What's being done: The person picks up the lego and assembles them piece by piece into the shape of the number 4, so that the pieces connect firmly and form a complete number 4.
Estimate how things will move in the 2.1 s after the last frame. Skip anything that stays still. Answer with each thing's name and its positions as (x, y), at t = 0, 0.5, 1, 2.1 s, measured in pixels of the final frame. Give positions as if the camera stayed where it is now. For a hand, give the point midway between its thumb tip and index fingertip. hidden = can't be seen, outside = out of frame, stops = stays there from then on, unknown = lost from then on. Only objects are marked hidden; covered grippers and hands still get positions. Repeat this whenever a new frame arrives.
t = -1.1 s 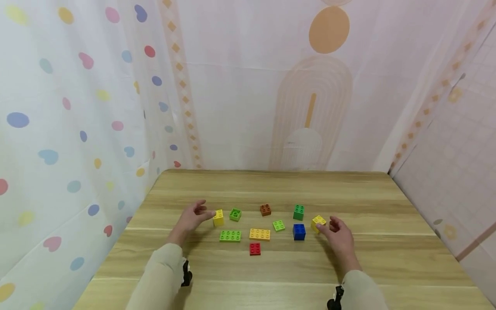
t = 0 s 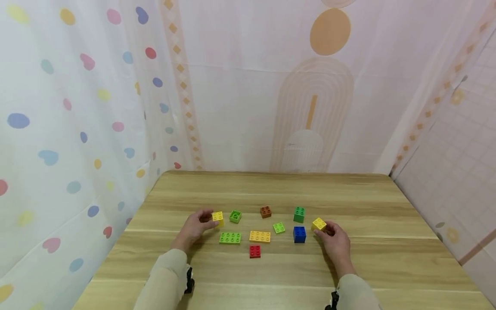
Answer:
yellow square brick: (218, 219) (217, 218) (216, 208) (262, 200)
yellow square brick: (319, 226) (318, 226) (318, 225) (308, 222)
left hand: (205, 215) (205, 216) (204, 205) (250, 199)
right hand: (309, 226) (308, 226) (307, 225) (298, 222)

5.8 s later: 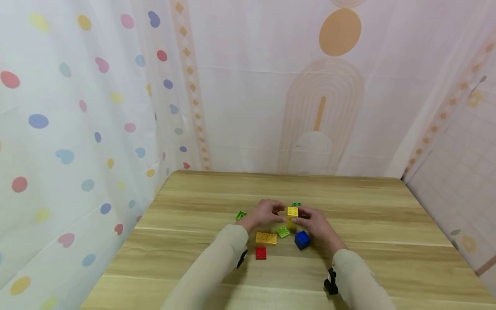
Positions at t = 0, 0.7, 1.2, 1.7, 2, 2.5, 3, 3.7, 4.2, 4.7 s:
long orange-yellow plate: (267, 238) (267, 238) (267, 238) (266, 238) (266, 232) (267, 214) (275, 207) (283, 206) (287, 208) (288, 209)
left hand: (274, 213) (252, 229) (253, 235) (254, 238) (253, 232) (255, 214) (263, 209) (270, 206) (274, 208) (274, 209)

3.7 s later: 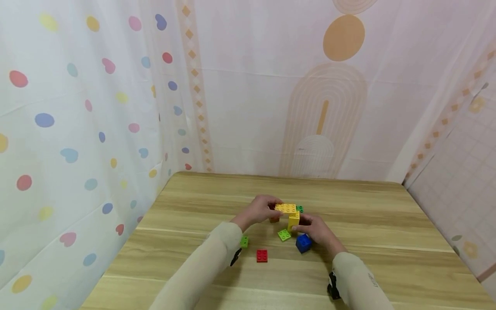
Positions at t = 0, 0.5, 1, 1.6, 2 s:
right hand: (280, 220) (280, 221) (280, 220) (284, 210) (280, 210)

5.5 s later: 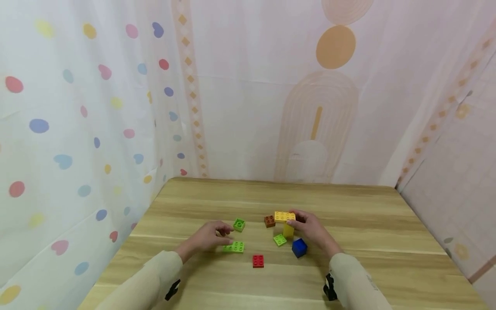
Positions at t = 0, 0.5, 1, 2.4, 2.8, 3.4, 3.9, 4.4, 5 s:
long lime green plate: (233, 247) (233, 247) (234, 247) (234, 231) (242, 224) (252, 218) (262, 212) (271, 209) (275, 212)
left hand: (223, 234) (222, 241) (224, 245) (224, 231) (231, 225) (241, 218) (251, 213) (261, 209) (264, 212)

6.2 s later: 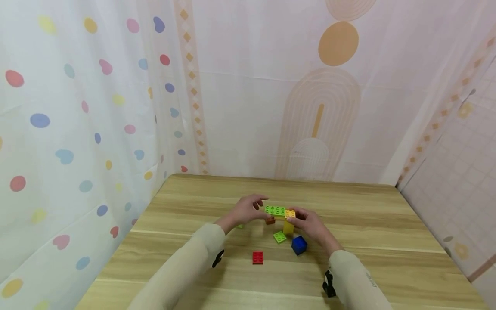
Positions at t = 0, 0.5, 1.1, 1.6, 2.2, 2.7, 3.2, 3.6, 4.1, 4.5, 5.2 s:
red square plate: (258, 257) (258, 257) (258, 257) (258, 257) (257, 257) (260, 242) (260, 230) (261, 221) (266, 218) (267, 216) hidden
left hand: (259, 206) (243, 217) (244, 246) (246, 255) (246, 257) (248, 242) (248, 228) (249, 220) (254, 216) (257, 213) (258, 208)

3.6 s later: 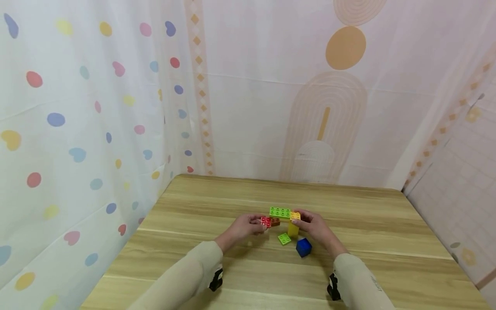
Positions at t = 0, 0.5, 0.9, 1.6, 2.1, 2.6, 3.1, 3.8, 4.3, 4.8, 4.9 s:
left hand: (254, 221) (259, 217) (262, 214) (264, 209) (264, 207) (265, 209) (264, 210) (267, 214) stops
right hand: (280, 215) (280, 215) (279, 215) (280, 215) (280, 215) (280, 214) (280, 214) (280, 215) (293, 208) stops

